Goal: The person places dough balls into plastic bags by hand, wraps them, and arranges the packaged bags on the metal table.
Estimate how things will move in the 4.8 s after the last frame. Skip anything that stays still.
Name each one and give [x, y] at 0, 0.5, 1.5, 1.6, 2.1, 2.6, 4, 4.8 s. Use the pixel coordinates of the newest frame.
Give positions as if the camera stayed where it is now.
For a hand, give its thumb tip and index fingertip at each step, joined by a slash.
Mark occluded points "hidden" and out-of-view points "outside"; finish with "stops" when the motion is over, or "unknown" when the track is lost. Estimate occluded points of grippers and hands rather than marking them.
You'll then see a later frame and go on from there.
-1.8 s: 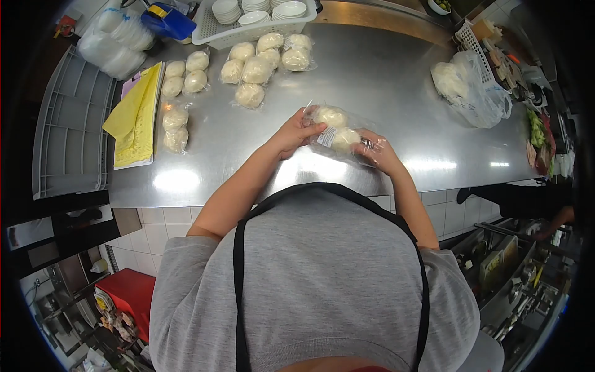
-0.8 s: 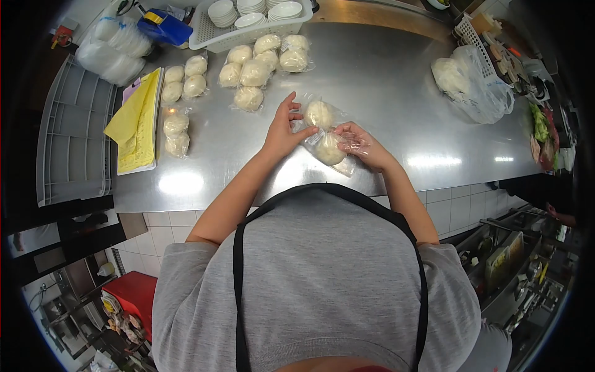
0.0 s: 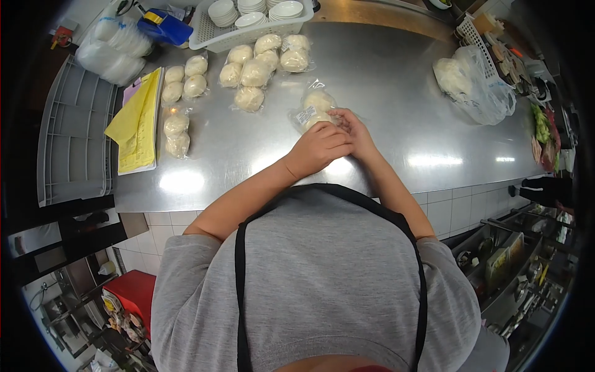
clear bag with two dough balls: [318, 111] [309, 118] [307, 143] [311, 142] [316, 133] [324, 96] [323, 97] [232, 94]
left hand: [343, 153]/[352, 148] [352, 154]/[363, 148] [308, 124]/[302, 123] [308, 123]/[300, 122] [306, 107]/[306, 108] [303, 132]/[305, 122] [302, 96]/[302, 101] [207, 103]/[197, 108]
right hand: [331, 134]/[329, 116] [331, 113]/[327, 111] [312, 136]/[313, 127] [315, 132]/[319, 126] [329, 116]/[330, 108] [338, 137]/[335, 127] [332, 104]/[348, 100] [245, 25]/[244, 26]

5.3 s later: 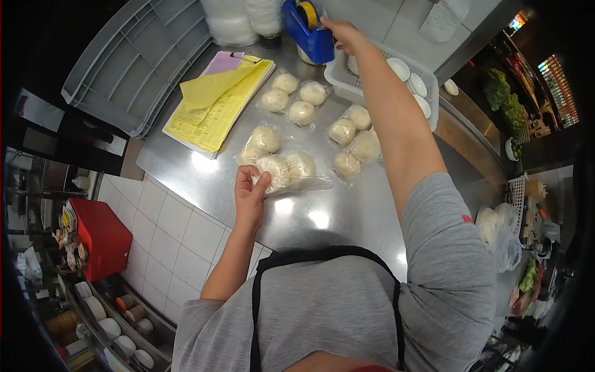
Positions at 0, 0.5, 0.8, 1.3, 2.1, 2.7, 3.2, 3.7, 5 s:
clear bag with two dough balls: [286, 171] [294, 167] [294, 160] [311, 170] [365, 122] [368, 127] stops
clear bag with two dough balls: hidden hidden hidden hidden hidden hidden hidden [536, 227] [427, 245]
left hand: [267, 174]/[257, 175] [275, 168]/[265, 167] [279, 160]/[268, 162] [306, 166]/[291, 167] [365, 167]/[364, 163] [365, 230]/[365, 228] [381, 230]/[383, 228] [385, 232]/[386, 230] [408, 233]/[427, 220]
right hand: [318, 17]/[319, 28] [331, 31]/[330, 30] [310, 48]/[308, 52] [326, 192]/[340, 174] [421, 244]/[426, 243] [523, 242]/[527, 241] [500, 220]/[510, 224] [531, 223]/[532, 221] [442, 259]/[447, 256]

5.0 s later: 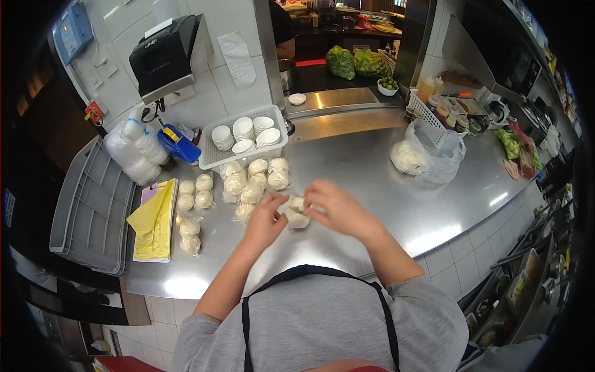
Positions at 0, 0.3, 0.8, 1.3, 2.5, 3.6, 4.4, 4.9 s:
clear bag with two dough balls: [297, 212] [302, 212] [305, 238] [305, 246] [303, 230] [306, 224] [292, 223] [301, 232]
left hand: [283, 217]/[289, 198] [306, 231]/[308, 209] [289, 216]/[285, 207] [288, 234]/[290, 226] [301, 250]/[297, 232] [298, 240]/[292, 212] [318, 250]/[320, 247] [305, 219]/[303, 207]
right hand: [309, 210]/[312, 205] [308, 227]/[302, 215] [311, 246]/[306, 225] [305, 254]/[307, 232] [312, 252]/[303, 234] [318, 239]/[315, 224] [305, 221]/[305, 229] [330, 232]/[332, 230]

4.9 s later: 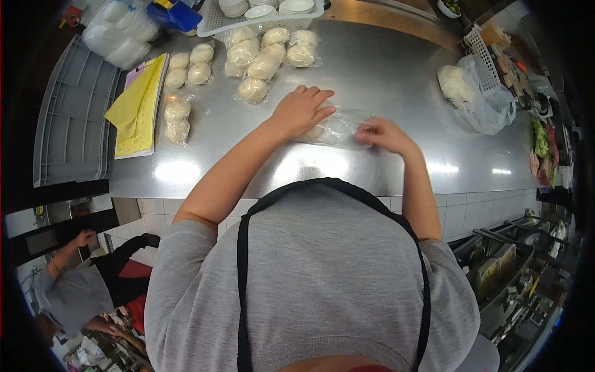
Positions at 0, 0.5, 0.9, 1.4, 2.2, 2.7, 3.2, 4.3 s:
clear bag with two dough balls: [323, 126] [311, 145] [322, 114] [323, 93] [321, 91] [321, 90] [307, 91] hidden
left hand: [333, 112]/[332, 96] [311, 125]/[299, 128] [312, 107]/[308, 101] [300, 127]/[305, 113] [296, 119]/[296, 114] [297, 90]/[293, 93] [297, 98]/[279, 73] unknown
right hand: [359, 136]/[359, 133] [327, 122]/[329, 116] [349, 98]/[344, 91] [341, 136]/[338, 123] [341, 127]/[346, 123] [337, 95]/[348, 79] [312, 97]/[318, 77] [170, 3]/[173, 6]

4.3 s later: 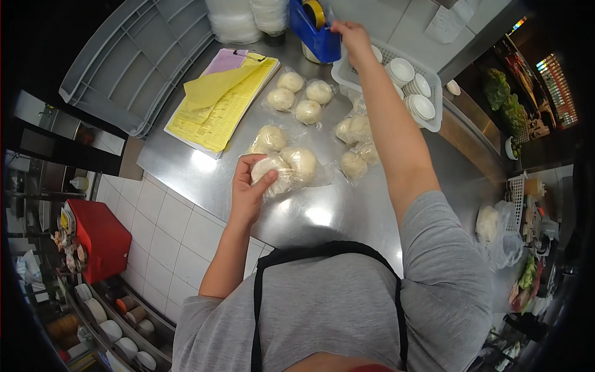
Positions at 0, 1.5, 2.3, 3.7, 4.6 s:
clear bag with two dough balls: hidden [392, 177] [390, 189] stops
blue tape dispenser: [314, 31] [314, 31] [321, 24] [328, 28] [328, 28]
large translucent plastic bag: [504, 235] [504, 235] [504, 235] [450, 271] [431, 252]
plastic-wrapped bundle of dough: [487, 224] [487, 224] [487, 224] [456, 252] [435, 260]
right hand: [331, 22]/[331, 27] [387, 203]/[397, 176] [366, 244]/[376, 230] [429, 268]/[432, 257] [429, 267]/[447, 242]

